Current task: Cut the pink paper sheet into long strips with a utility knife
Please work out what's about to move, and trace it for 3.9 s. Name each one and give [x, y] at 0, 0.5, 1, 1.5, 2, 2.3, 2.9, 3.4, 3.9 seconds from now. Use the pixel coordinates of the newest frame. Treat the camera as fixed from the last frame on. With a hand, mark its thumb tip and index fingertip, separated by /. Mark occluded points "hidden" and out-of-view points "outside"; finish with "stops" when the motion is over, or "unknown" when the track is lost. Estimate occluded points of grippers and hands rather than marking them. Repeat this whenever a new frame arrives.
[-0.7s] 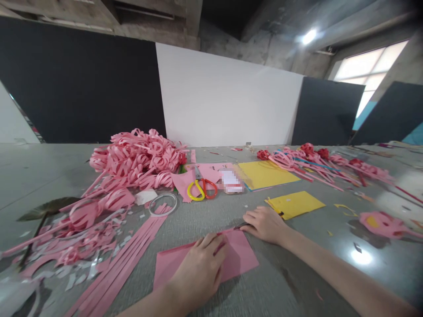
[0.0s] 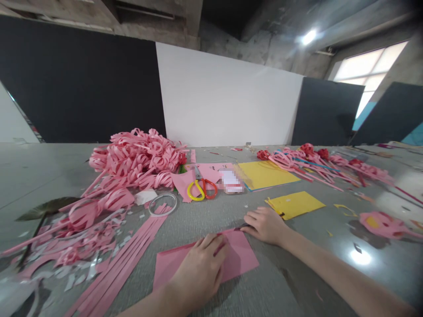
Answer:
folded pink paper sheet: [206, 262] [206, 262] [206, 263] [206, 262] [206, 263] [206, 262] [209, 270] [207, 272] [203, 286]
yellow utility knife: [256, 221] [256, 221] [256, 221] [257, 221] [259, 220] [261, 219] [258, 228] [254, 238] [250, 250]
left hand: [219, 263]/[233, 250] [219, 264]/[233, 251] [219, 263]/[232, 250] [218, 263]/[231, 250] [219, 263]/[232, 251] [218, 263]/[231, 251] [214, 245]/[228, 246] [215, 232]/[220, 230] [228, 228]/[222, 244]
right hand: [242, 228]/[250, 225] [242, 228]/[250, 225] [243, 228]/[251, 225] [244, 227]/[253, 225] [246, 226]/[255, 224] [247, 226]/[256, 224] [248, 207]/[258, 217] [233, 231]/[235, 218] [226, 243]/[227, 241]

